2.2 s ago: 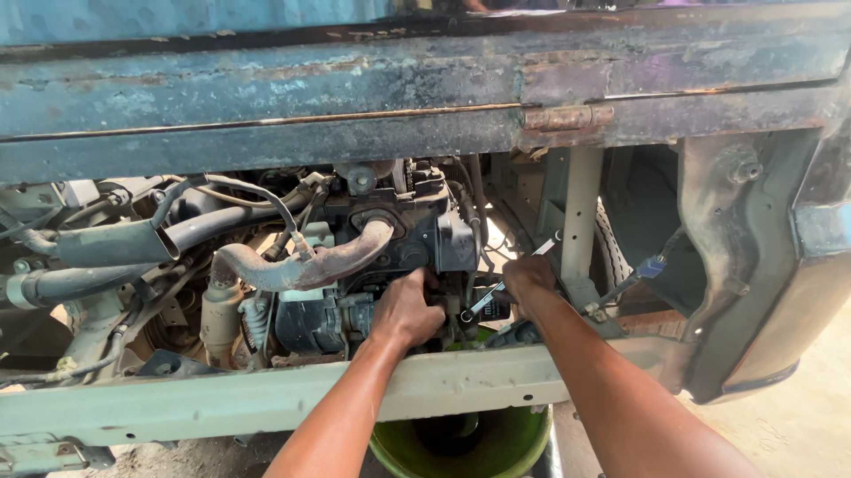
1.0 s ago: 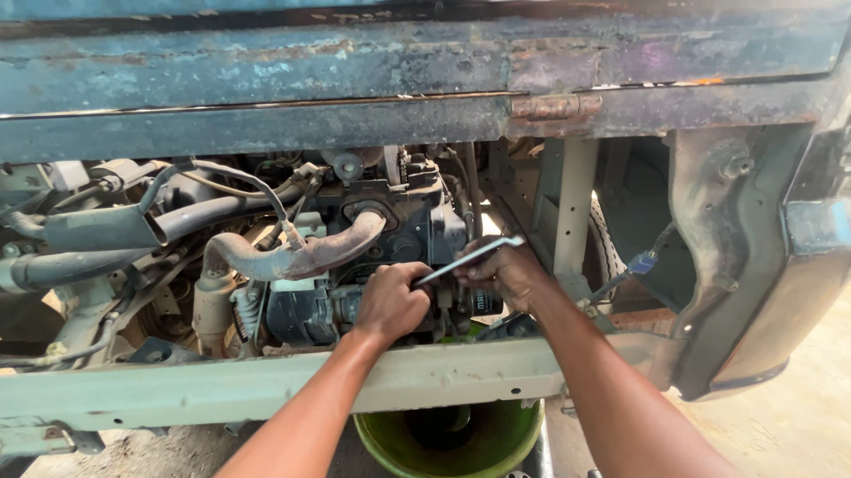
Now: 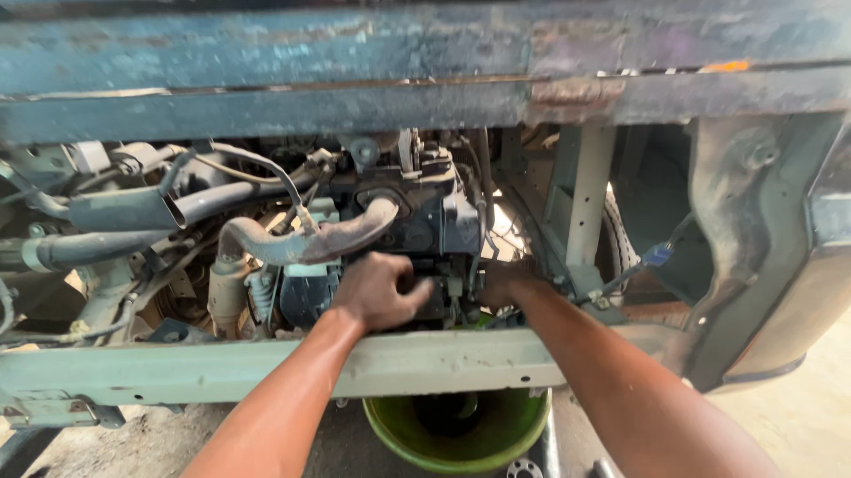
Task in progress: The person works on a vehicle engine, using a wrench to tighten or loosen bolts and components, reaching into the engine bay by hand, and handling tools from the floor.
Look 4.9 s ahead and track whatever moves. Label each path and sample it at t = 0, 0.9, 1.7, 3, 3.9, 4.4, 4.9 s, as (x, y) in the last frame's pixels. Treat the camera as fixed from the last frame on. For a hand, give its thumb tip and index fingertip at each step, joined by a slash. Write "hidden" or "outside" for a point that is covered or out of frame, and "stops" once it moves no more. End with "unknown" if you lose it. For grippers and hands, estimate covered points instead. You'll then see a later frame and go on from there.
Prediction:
left hand: (428, 285)/(407, 283) (415, 278)/(399, 285) (409, 285)/(398, 286) (410, 291)/(398, 289) stops
right hand: (484, 294)/(493, 293) (477, 284)/(479, 282) (465, 284)/(463, 280) (467, 299)/(468, 294) (510, 249)/(505, 244) (507, 264)/(503, 266) (499, 258)/(506, 257)

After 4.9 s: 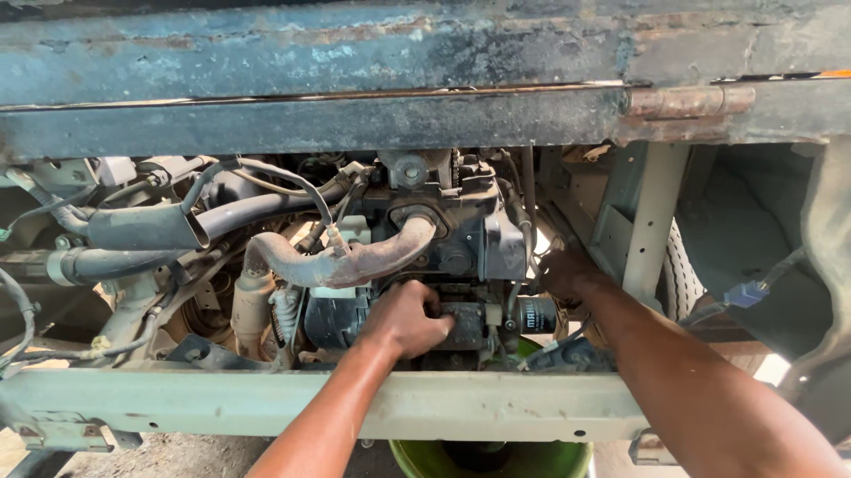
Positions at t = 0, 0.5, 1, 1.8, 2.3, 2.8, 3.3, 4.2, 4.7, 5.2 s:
right hand: (539, 282)/(546, 280) (538, 281)/(547, 282) (539, 284)/(542, 286) (548, 282)/(544, 280) (541, 280)/(543, 278) (540, 277)/(545, 274) (541, 283)/(544, 281) (541, 284)/(546, 283) (550, 282)/(553, 278) (580, 250)/(573, 253)

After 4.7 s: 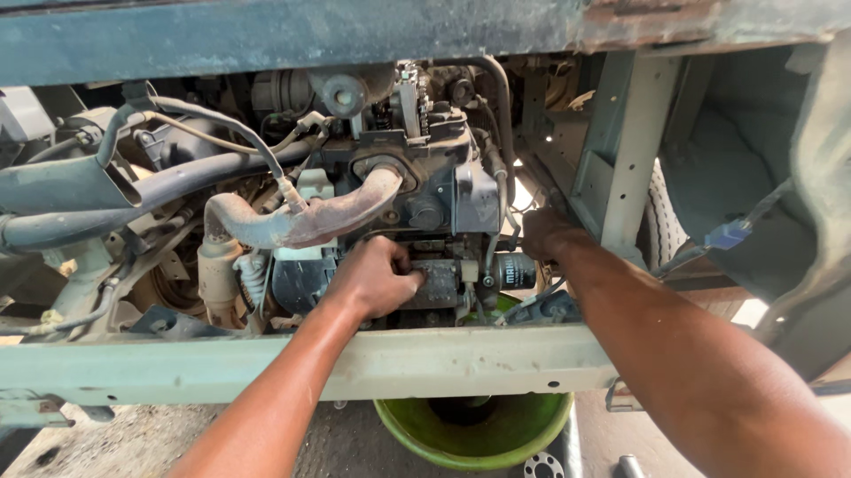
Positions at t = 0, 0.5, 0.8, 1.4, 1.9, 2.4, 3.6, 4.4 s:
metal socket wrench: hidden (541, 222) (531, 223) (511, 225) (519, 220) (523, 215) (502, 221) (510, 233)
left hand: (413, 281)/(400, 285) (422, 281)/(405, 278) (466, 273)/(453, 257) (485, 266)/(480, 255) (480, 276)/(485, 250) (488, 284)/(482, 279) (490, 276)/(477, 269) (488, 278)/(474, 272)
right hand: (532, 240)/(535, 236) (563, 204)/(555, 207) (531, 221)/(523, 227) (518, 238)/(519, 233) (526, 230)/(534, 233) (535, 234)/(540, 233) (504, 237)/(504, 234) (513, 222)/(527, 230)

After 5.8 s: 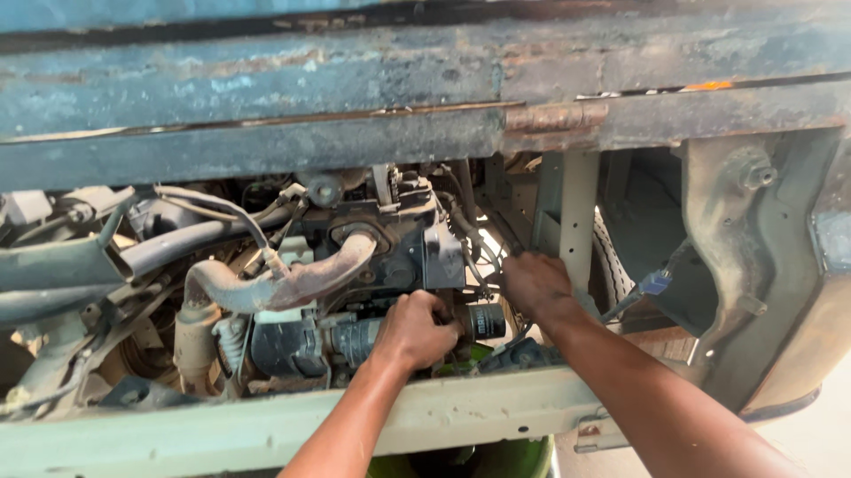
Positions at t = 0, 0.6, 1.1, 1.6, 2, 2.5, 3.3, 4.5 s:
silver double-ended ring wrench: hidden hidden hidden hidden outside outside outside (333, 471)
metal socket wrench: (495, 276) (491, 277) (484, 279) (441, 429) outside outside outside outside
left hand: (456, 326)/(447, 320) (459, 323)/(448, 317) (463, 326)/(449, 323) (464, 335)/(453, 331) (471, 407)/(462, 396) outside outside outside
right hand: (514, 280)/(512, 280) (488, 280)/(506, 279) (478, 285)/(489, 280) (514, 372)/(517, 363) outside outside outside outside

